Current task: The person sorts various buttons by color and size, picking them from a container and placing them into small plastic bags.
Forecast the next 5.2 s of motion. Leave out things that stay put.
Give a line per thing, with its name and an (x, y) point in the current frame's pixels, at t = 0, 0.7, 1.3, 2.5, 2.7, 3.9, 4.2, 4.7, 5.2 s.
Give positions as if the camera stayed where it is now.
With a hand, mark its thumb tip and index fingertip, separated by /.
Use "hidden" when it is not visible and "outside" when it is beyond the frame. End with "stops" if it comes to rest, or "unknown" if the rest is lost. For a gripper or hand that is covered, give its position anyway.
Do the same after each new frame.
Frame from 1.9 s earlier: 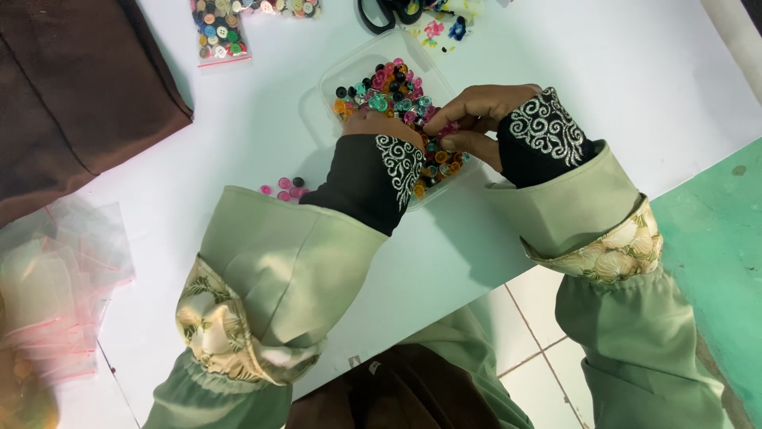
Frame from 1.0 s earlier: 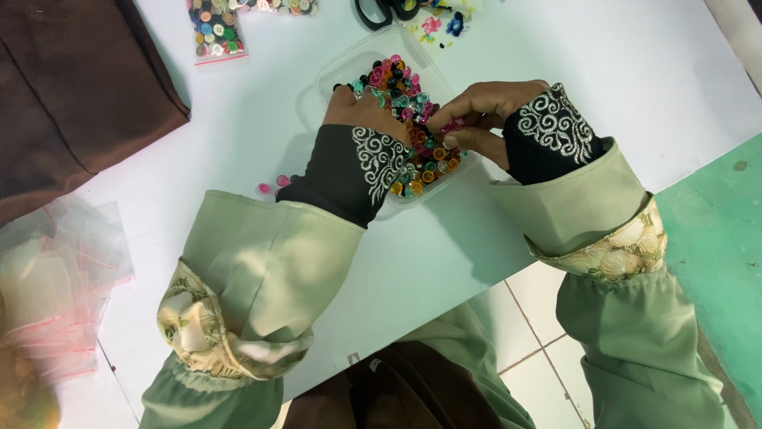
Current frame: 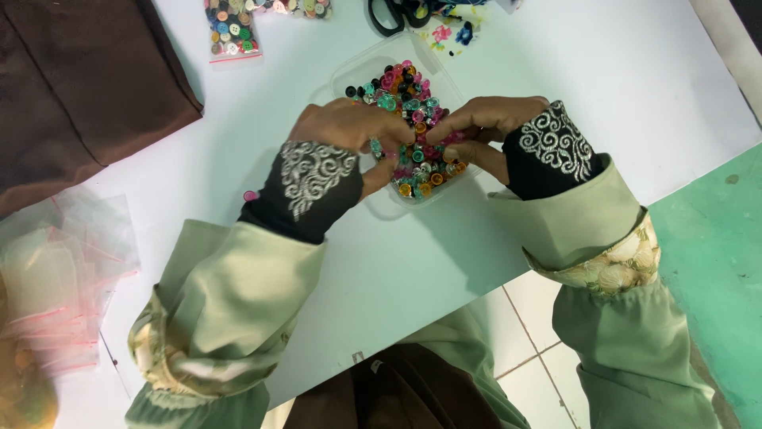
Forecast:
bunch of pink buttons: (282, 193) (282, 193) (282, 193) (282, 193) (282, 193) (282, 193) (254, 214) (237, 217) (246, 218)
left hand: (406, 153)/(400, 139) (243, 221)/(238, 200) (248, 232)/(231, 190) (269, 326)/(210, 200) (300, 272)/(230, 184) (261, 245)/(216, 182) stops
right hand: (449, 143)/(434, 128) (287, 199)/(277, 202) (310, 174)/(295, 170) (414, 156)/(428, 81) (386, 154)/(401, 83) (287, 184)/(270, 177) (265, 203)/(257, 205) (273, 194)/(267, 190) (250, 197)/(252, 195)

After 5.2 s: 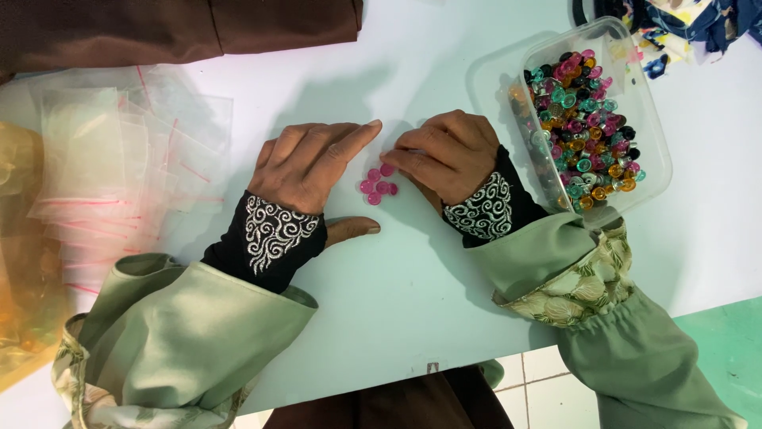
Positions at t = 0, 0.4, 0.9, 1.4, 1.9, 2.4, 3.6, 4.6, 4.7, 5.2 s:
small clear zip bag: (86, 145) (86, 145) (86, 145) (86, 145) (86, 145) (86, 145) (86, 145) (100, 160) (97, 162) (76, 157)
bunch of pink buttons: (379, 182) (378, 185) (380, 183) (418, 166) stops
left hand: (388, 220)/(375, 126) (392, 219)/(375, 125) (393, 220)/(374, 126) (402, 215)/(376, 126) (397, 195)/(398, 130) (548, 294)/(564, 204) (357, 308)/(311, 230) (233, 265)/(154, 232) (232, 264)/(145, 227) (222, 267)/(134, 228)
right hand: (391, 159)/(389, 157) (382, 196)/(379, 163) (369, 194)/(367, 171) (359, 218)/(360, 208) (386, 241)/(399, 242) (596, 148)/(592, 135) (412, 227)/(401, 207) (115, 181)/(103, 178) (118, 183)/(104, 178) (90, 129)/(83, 120)

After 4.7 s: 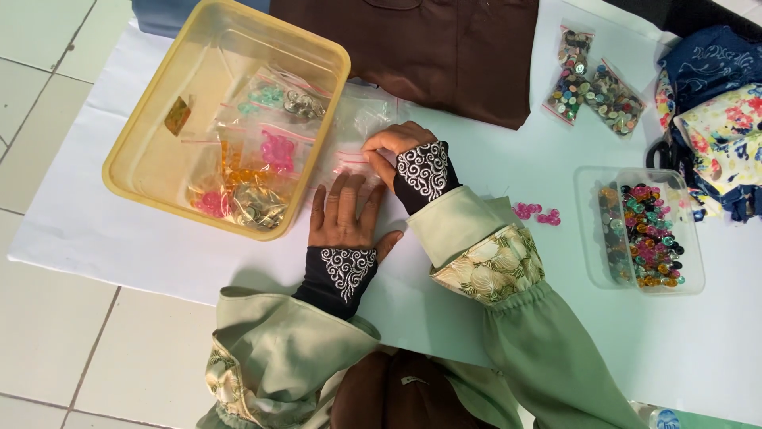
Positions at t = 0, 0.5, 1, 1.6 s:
small clear zip bag: (361, 141) (383, 132) (517, 194) (542, 198)
left hand: (400, 233)/(378, 185) (399, 230)/(384, 181) (499, 237)/(504, 175) (528, 200)/(529, 197)
right hand: (370, 156)/(366, 150) (419, 121)/(411, 116) (542, 199)/(534, 198) (565, 202)/(569, 190)

